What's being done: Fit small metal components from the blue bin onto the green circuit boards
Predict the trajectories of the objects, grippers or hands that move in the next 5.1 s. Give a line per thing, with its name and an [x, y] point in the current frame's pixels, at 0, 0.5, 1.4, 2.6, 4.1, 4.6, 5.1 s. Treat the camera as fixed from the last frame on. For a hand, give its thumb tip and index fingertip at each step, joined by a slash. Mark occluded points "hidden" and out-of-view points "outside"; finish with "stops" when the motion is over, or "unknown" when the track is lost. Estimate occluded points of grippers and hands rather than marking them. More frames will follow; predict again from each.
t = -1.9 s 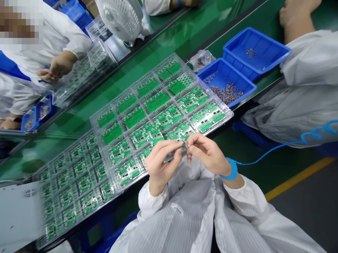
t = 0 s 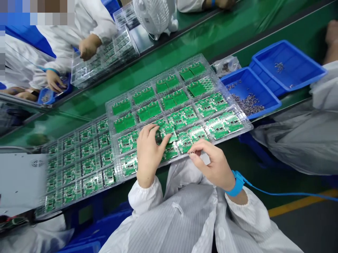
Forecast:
green circuit board: [161, 135] [187, 144] [193, 143] [198, 147] [193, 143] [191, 144] [190, 145]
left hand: [169, 133]/[161, 126] [181, 147]/[190, 149] [197, 149]/[197, 151] [196, 155]/[201, 142] [189, 146]/[188, 135] unknown
right hand: [190, 152]/[190, 157] [195, 149]/[195, 155] [198, 151]/[198, 151] [207, 141]/[207, 143] [252, 84]/[249, 86] [292, 63]/[298, 72] [281, 75]/[281, 78]

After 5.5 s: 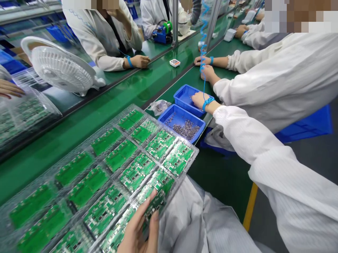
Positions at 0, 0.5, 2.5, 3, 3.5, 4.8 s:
green circuit board: [155, 204] [153, 204] hidden hidden [162, 196] [163, 208]
right hand: [194, 101]/[192, 102] [194, 99]/[194, 100] [193, 102]/[191, 104] [192, 103]/[192, 106] [191, 103]/[191, 105] [170, 204]/[174, 211]

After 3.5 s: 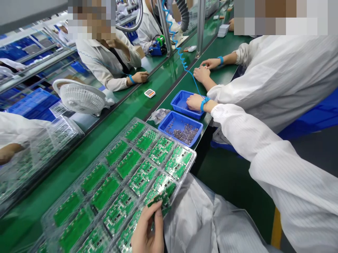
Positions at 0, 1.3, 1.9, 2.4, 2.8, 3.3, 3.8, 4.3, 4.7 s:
green circuit board: [162, 199] [161, 205] [165, 208] [162, 210] [156, 209] [152, 213] [146, 132] [152, 133] [151, 134]
left hand: [158, 208]/[160, 205] [164, 206]/[166, 206] [169, 212]/[163, 198] [166, 214]/[159, 201] [163, 212]/[152, 202] [157, 216]/[146, 210] [146, 224]/[133, 216] [145, 229]/[140, 219] [145, 230]/[139, 220]
right hand: [189, 107]/[189, 109] [169, 206]/[172, 212] [172, 196]/[178, 200] [168, 199]/[174, 203] [164, 198]/[167, 205] [158, 202]/[160, 205] [148, 130]/[150, 129] [150, 128]/[152, 128] [143, 142]/[143, 138]

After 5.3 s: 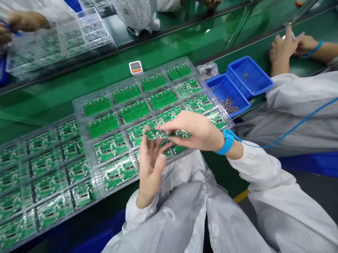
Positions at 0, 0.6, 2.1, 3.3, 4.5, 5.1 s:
green circuit board: [161, 134] [151, 152] [176, 145] [187, 150] [194, 150] [184, 143]
left hand: [164, 154]/[151, 130] [150, 149]/[146, 133] [181, 150]/[183, 150] [187, 152]/[193, 141] [192, 154]/[188, 141] [186, 146]/[183, 136]
right hand: [170, 134]/[160, 128] [176, 147]/[180, 143] [187, 152]/[187, 151] [195, 141]/[198, 148] [205, 145]/[202, 143] [248, 76]/[242, 74]

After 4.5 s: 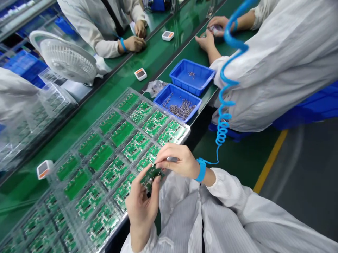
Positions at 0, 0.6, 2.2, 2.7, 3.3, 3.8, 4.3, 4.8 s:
green circuit board: [151, 176] [142, 172] hidden [141, 171] [124, 165] [131, 177] [138, 178] [132, 180]
left hand: [157, 176]/[148, 166] [145, 173]/[140, 165] unknown
right hand: [154, 169]/[155, 165] [183, 78]/[180, 78] [196, 48]/[199, 55] [177, 71]/[178, 72] [138, 144]/[150, 144] [136, 176]/[149, 174] [138, 181]/[151, 178] [140, 185]/[152, 180]

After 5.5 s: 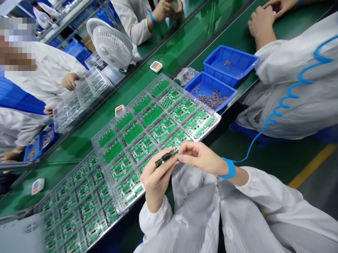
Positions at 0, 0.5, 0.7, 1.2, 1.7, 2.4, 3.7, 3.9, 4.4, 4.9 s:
green circuit board: [166, 157] [170, 151] [172, 150] [177, 151] [175, 149] [177, 146] [169, 102] [170, 97] [168, 100] hidden
left hand: [174, 159]/[177, 155] [176, 154]/[159, 140] [177, 154]/[167, 143] [183, 157]/[173, 144] [180, 154]/[172, 140] [181, 154]/[172, 140] [179, 158]/[165, 138] [177, 157]/[167, 138] [176, 154]/[171, 139] [169, 187]/[171, 182]
right hand: [174, 161]/[180, 159] [176, 144]/[181, 145] [177, 141]/[182, 147] [180, 142]/[185, 148] [181, 142]/[181, 144] [182, 140]/[185, 145] [168, 96]/[169, 92] [169, 94]/[171, 89] [174, 95]/[168, 97] [152, 117]/[153, 117]

